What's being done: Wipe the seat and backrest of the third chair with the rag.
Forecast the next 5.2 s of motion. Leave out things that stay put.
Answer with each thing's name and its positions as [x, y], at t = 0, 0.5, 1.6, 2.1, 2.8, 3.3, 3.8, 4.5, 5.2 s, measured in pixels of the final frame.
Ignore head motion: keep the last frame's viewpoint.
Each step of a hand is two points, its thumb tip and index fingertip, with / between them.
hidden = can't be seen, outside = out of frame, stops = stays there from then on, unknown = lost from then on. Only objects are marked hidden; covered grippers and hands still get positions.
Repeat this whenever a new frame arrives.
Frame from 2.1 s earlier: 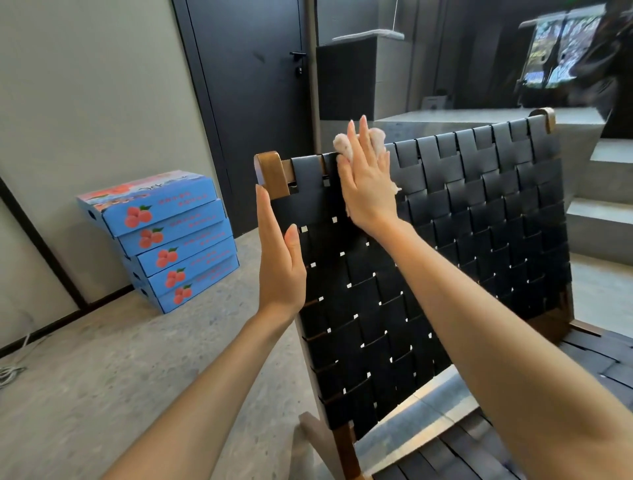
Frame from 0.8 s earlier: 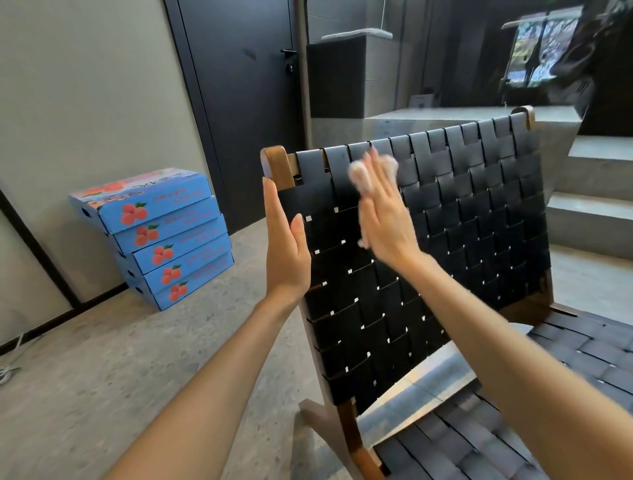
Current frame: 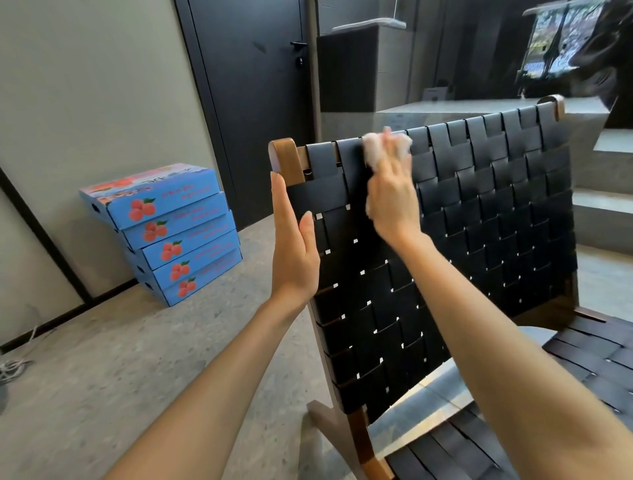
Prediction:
pale pink patterned rag: [386, 150] [403, 214] [381, 257] [438, 258] [422, 209] [424, 214] [443, 239] [436, 282] [390, 340]
left hand: [309, 210]/[282, 176] [321, 247]/[286, 210] [332, 282]/[299, 240] stops
right hand: [384, 178]/[379, 139] [391, 244]/[398, 199] [383, 295]/[376, 247] [410, 271]/[427, 238] [419, 214]/[421, 221] [420, 223]/[428, 203] [440, 244]/[453, 222] [436, 293]/[426, 279] [383, 361]/[387, 324]

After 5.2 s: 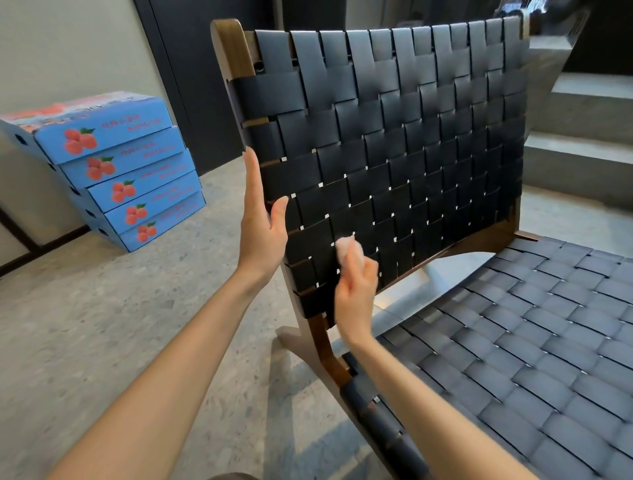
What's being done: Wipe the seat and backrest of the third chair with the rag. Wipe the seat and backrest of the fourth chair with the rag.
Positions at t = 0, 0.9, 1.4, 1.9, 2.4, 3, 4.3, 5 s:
pale pink patterned rag: [348, 253] [359, 166] [335, 206] [293, 139] [363, 82] [383, 234] hidden hidden
right hand: [341, 273]/[346, 239] [365, 177]/[355, 150] [348, 226]/[333, 196] [302, 164]/[299, 128] [370, 113]/[356, 67] [389, 253]/[379, 221] unknown

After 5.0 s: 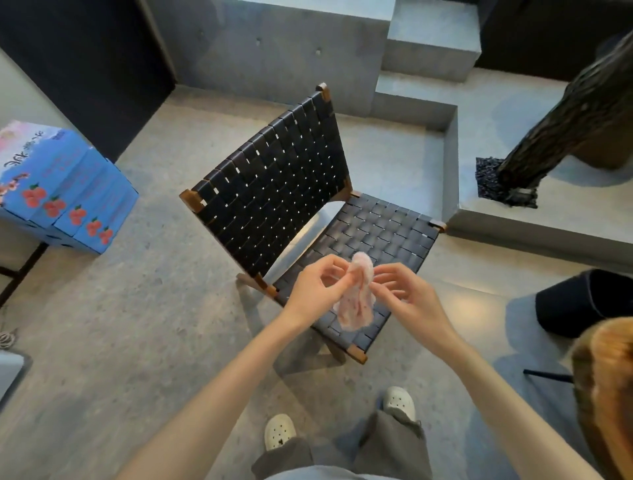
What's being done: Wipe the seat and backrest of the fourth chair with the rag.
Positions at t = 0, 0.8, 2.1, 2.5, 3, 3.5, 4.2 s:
pale pink patterned rag: [356, 292] [491, 193] [456, 89] [413, 111] [345, 104] [307, 102] [271, 128]
left hand: [362, 270]/[354, 274] [483, 184]/[481, 180] [438, 81]/[438, 91] [403, 109]/[404, 110] [340, 102]/[338, 105] [312, 92]/[302, 90] [271, 119]/[267, 126]
right hand: [367, 288]/[368, 275] [506, 169]/[500, 170] [454, 79]/[452, 80] [419, 73]/[408, 72] [341, 66]/[327, 58] [316, 84]/[319, 87] [316, 82]/[319, 87]

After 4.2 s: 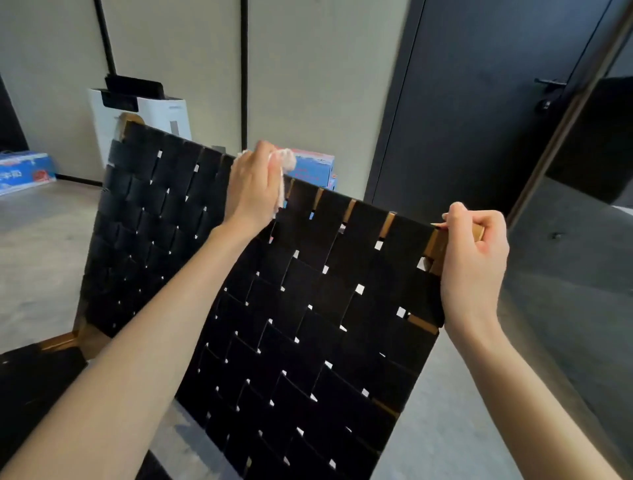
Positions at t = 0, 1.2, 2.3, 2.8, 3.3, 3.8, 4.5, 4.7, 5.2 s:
pale pink patterned rag: [267, 170] [233, 171] [321, 274] [229, 264] [322, 292] [214, 281] [297, 303] [291, 296] [287, 300]
left hand: [272, 152]/[271, 166] [239, 154]/[236, 150] [333, 282]/[324, 276] [231, 265]/[234, 265] [335, 314]/[330, 294] [214, 279]/[216, 304] [297, 318]/[306, 287] [299, 312]/[304, 294] [306, 326]/[326, 317]
right hand: [459, 204]/[454, 222] [464, 224]/[465, 220] [466, 263]/[487, 231] [465, 262]/[486, 231] [464, 264]/[488, 233] stops

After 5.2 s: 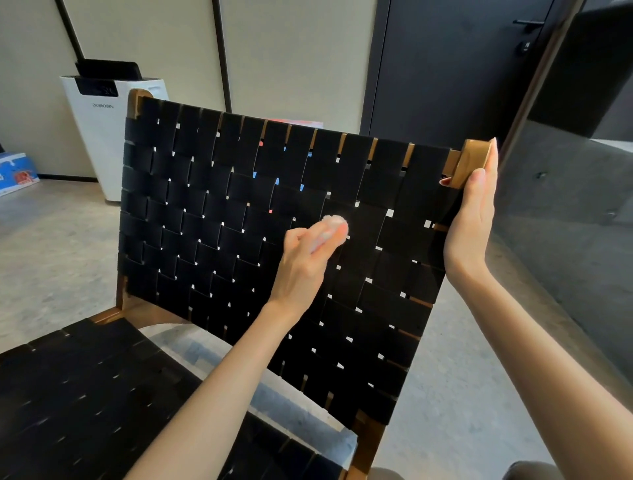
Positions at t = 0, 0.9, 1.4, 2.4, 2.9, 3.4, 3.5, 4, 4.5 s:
pale pink patterned rag: [329, 232] [231, 214] [322, 234] [293, 260] [434, 140] [390, 306] [378, 339] [358, 265] [369, 196]
left hand: [349, 250]/[364, 241] [231, 206]/[231, 203] [321, 241]/[322, 228] [304, 267]/[299, 255] [426, 149]/[434, 129] [377, 320]/[389, 297] [370, 352]/[375, 327] [354, 281]/[347, 258] [361, 213]/[360, 185]
right hand: [481, 176]/[495, 150] [479, 175]/[496, 149] [482, 175]/[496, 149] [470, 191]/[488, 165] [478, 186]/[489, 162] [465, 234]/[471, 208] [455, 252]/[461, 225] [453, 266]/[457, 239] [454, 265]/[459, 238]

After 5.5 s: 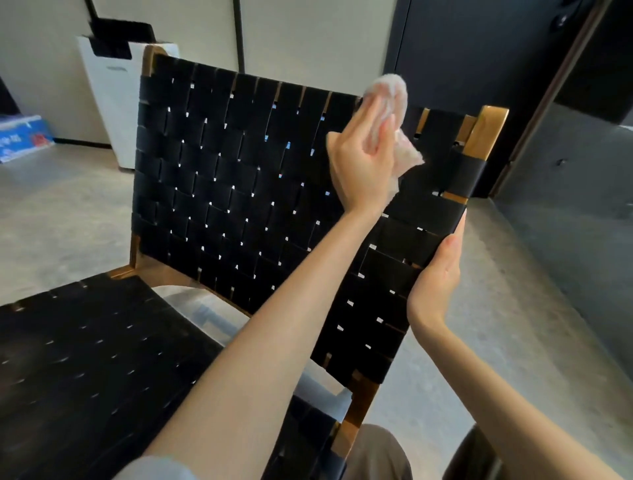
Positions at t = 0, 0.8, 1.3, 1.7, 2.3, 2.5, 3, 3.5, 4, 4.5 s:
pale pink patterned rag: [391, 124] [271, 299] [329, 160] [322, 143] [237, 275] [276, 165] [250, 228] [273, 229] [371, 116] [488, 113]
left hand: [385, 122]/[374, 101] [271, 301]/[268, 289] [319, 159]/[317, 142] [319, 153]/[315, 127] [229, 265]/[231, 258] [264, 156]/[267, 146] [248, 235]/[247, 215] [281, 223]/[278, 207] [400, 130]/[359, 94] [467, 149]/[481, 109]

